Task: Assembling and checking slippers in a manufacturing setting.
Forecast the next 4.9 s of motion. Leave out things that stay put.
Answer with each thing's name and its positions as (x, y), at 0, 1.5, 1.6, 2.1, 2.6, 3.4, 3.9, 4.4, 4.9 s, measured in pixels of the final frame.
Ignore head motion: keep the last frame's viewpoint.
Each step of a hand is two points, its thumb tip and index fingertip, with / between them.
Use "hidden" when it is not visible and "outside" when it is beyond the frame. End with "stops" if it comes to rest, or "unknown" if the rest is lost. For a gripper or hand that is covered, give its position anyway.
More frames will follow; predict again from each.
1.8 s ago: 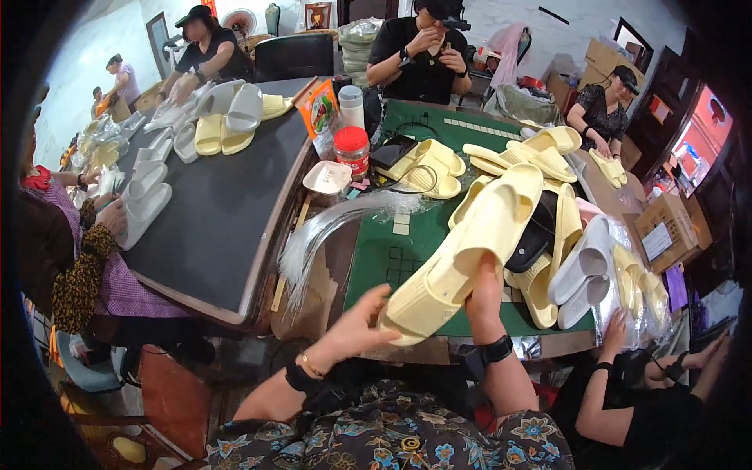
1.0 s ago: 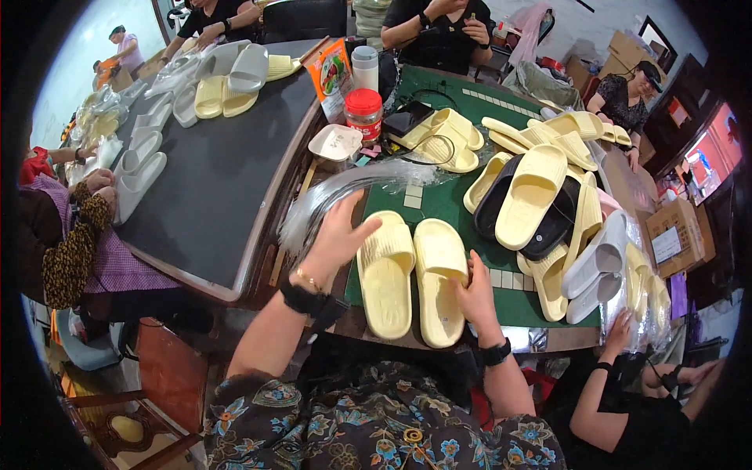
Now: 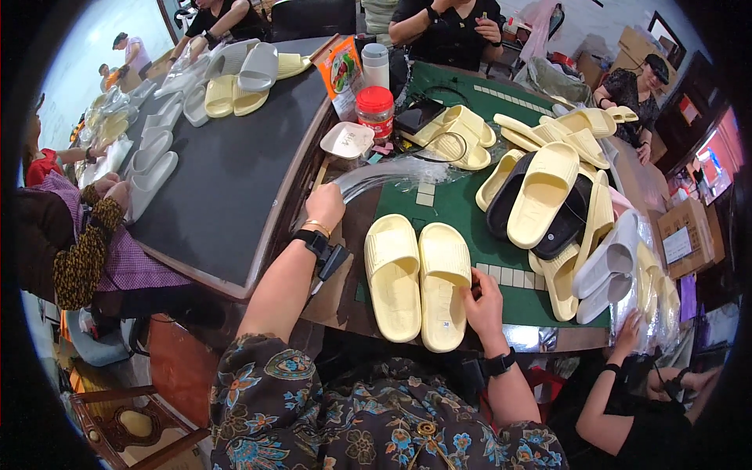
thin clear plastic tie: hidden hidden hidden (398, 264) (396, 307) (409, 294) (417, 253) (416, 241) (414, 229)
left hand: (339, 194)/(334, 198) (281, 142)/(283, 142) (266, 133)/(269, 133) (360, 248)/(362, 248) (357, 275)/(364, 281) (384, 300)/(384, 311) (360, 244)/(356, 252) (355, 225)/(346, 227) (388, 215)/(388, 218)
right hand: (465, 288)/(473, 270) (476, 274)/(480, 259) (478, 273)/(481, 258) (424, 295)/(428, 255) (425, 326)/(427, 321) (440, 300)/(438, 290) (467, 265)/(468, 253) (432, 227)/(438, 223) (420, 229)/(417, 223)

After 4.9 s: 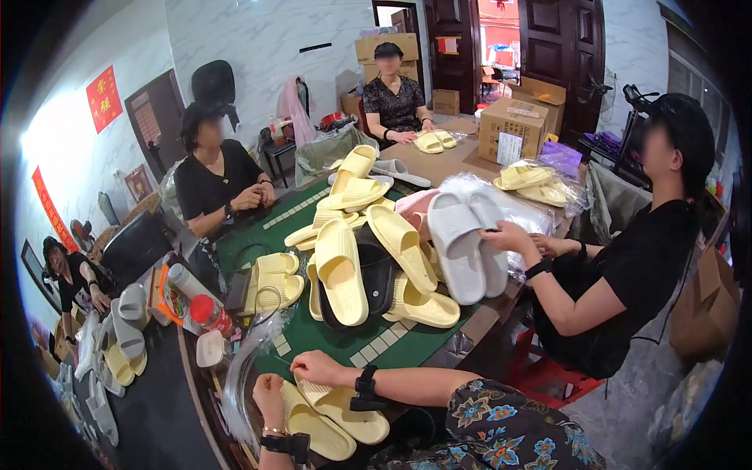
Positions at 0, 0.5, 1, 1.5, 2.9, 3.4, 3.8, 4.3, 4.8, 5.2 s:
left hand: (274, 376)/(276, 378) (279, 371)/(280, 370) (277, 375)/(279, 373) (280, 374)/(280, 374) (295, 374)/(294, 373) (287, 381)/(286, 380) stops

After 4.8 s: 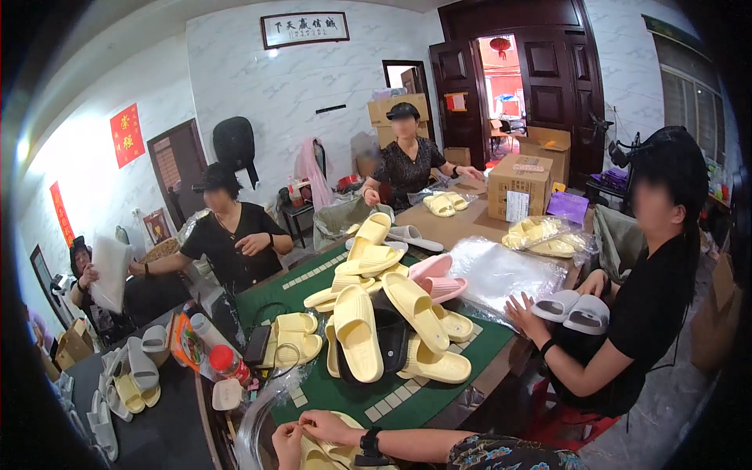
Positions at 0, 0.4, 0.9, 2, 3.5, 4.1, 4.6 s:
left hand: (300, 426)/(300, 427) (299, 429)/(300, 429) (299, 431)/(300, 430) (298, 431)/(299, 431) (297, 430)/(300, 431) (295, 428)/(291, 423) (279, 440)/(279, 438)
right hand: (303, 426)/(303, 424) (303, 427)/(305, 426) (303, 430)/(304, 427) (303, 430)/(304, 427) (303, 429)/(304, 426) (306, 428)/(303, 425) (313, 412)/(310, 411)

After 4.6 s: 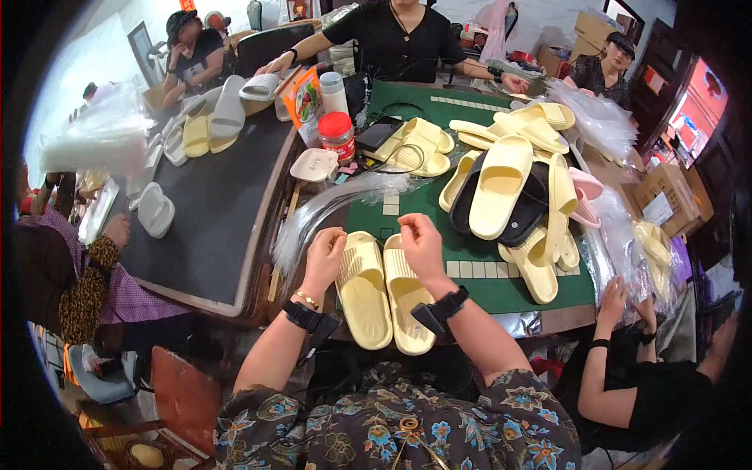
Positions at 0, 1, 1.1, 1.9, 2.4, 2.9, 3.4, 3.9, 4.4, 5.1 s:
yellow slipper: (363, 290) (380, 255) (388, 243) (538, 151) (525, 134) stops
yellow slipper: (408, 294) (440, 246) (449, 237) (571, 169) (566, 161) stops
light gray slipper: (153, 202) (153, 202) (153, 202) (153, 202) (153, 202) (200, 189) (395, 230) stops
light gray slipper: (157, 217) (157, 217) (157, 217) (157, 217) (157, 217) (199, 216) (376, 279) stops
bundle of clear plastic bags: (96, 135) (96, 135) (96, 135) (96, 135) (96, 135) (96, 135) (96, 135) (96, 135) (120, 199) (140, 180)
left hand: (342, 237)/(343, 235) (317, 261)/(322, 259) (318, 262)/(323, 260) (342, 271)/(342, 267) (185, 210)/(188, 213) (204, 226)/(206, 219) (312, 305)/(306, 287) (115, 238)/(114, 224) (107, 202)/(102, 192) (185, 235)/(166, 205)
right hand: (404, 228)/(402, 225) (405, 255)/(414, 266) (418, 244)/(425, 258) (556, 170)/(563, 157) (455, 287)/(457, 289) (455, 284)/(457, 287) (438, 236)/(449, 223) (182, 176)/(184, 120) (111, 266)/(113, 207) (168, 214)/(163, 196)

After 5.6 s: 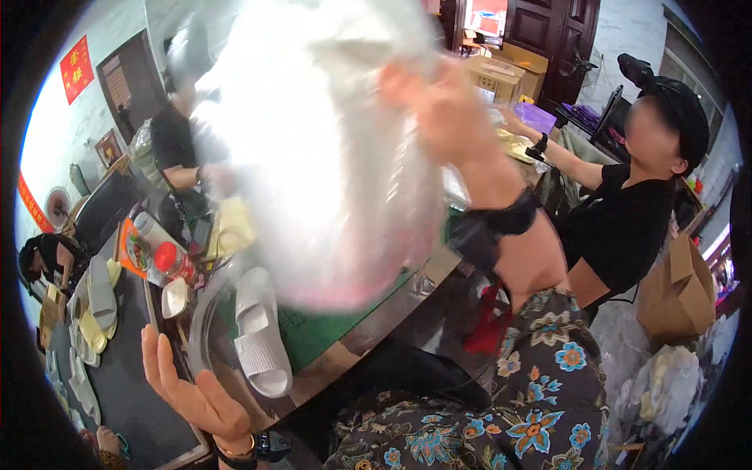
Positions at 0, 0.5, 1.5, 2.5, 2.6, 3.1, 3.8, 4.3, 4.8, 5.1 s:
light gray slipper: (255, 305) (255, 305) (255, 305) (267, 322) (268, 325) (276, 375) (278, 364) stops
light gray slipper: (263, 352) (263, 352) (263, 352) (299, 375) (319, 388) (322, 318) (305, 333) stops
bundle of clear plastic bags: (323, 153) (457, 74) (439, 161) stops
left hand: (191, 374)/(154, 335) (217, 346)/(205, 327) (244, 375)/(223, 363) (268, 328)/(250, 304) (267, 322)/(247, 300) (268, 362)/(243, 339) (206, 344)/(200, 344) (200, 353)/(202, 359) (199, 348)/(198, 351) (197, 348)/(197, 352)
right hand: (376, 82)/(367, 80) (474, 101)/(463, 87) (376, 186)/(368, 167) (281, 375)/(281, 361) (304, 393)/(307, 383) (329, 311)/(317, 289) (329, 324)/(319, 320) (324, 333)/(318, 334) stops

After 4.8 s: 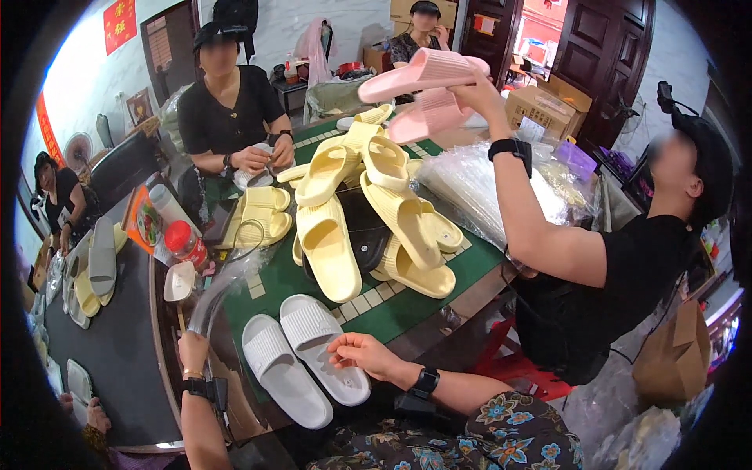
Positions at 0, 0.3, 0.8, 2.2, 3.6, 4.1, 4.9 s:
thin clear plastic tie: hidden hidden hidden (183, 312) (263, 360) (278, 382) (344, 431)
left hand: (198, 336)/(197, 338) (196, 336)/(195, 339) (201, 337)/(200, 339) (172, 318)/(174, 321) (225, 362)/(226, 361) (244, 385)/(235, 372) (323, 444)/(324, 436)
right hand: (337, 350)/(330, 350) (340, 348)/(333, 348) (348, 343)/(342, 344) (359, 340)/(353, 339) (294, 356)/(297, 359) (323, 379)/(326, 381) (355, 427)/(363, 426)

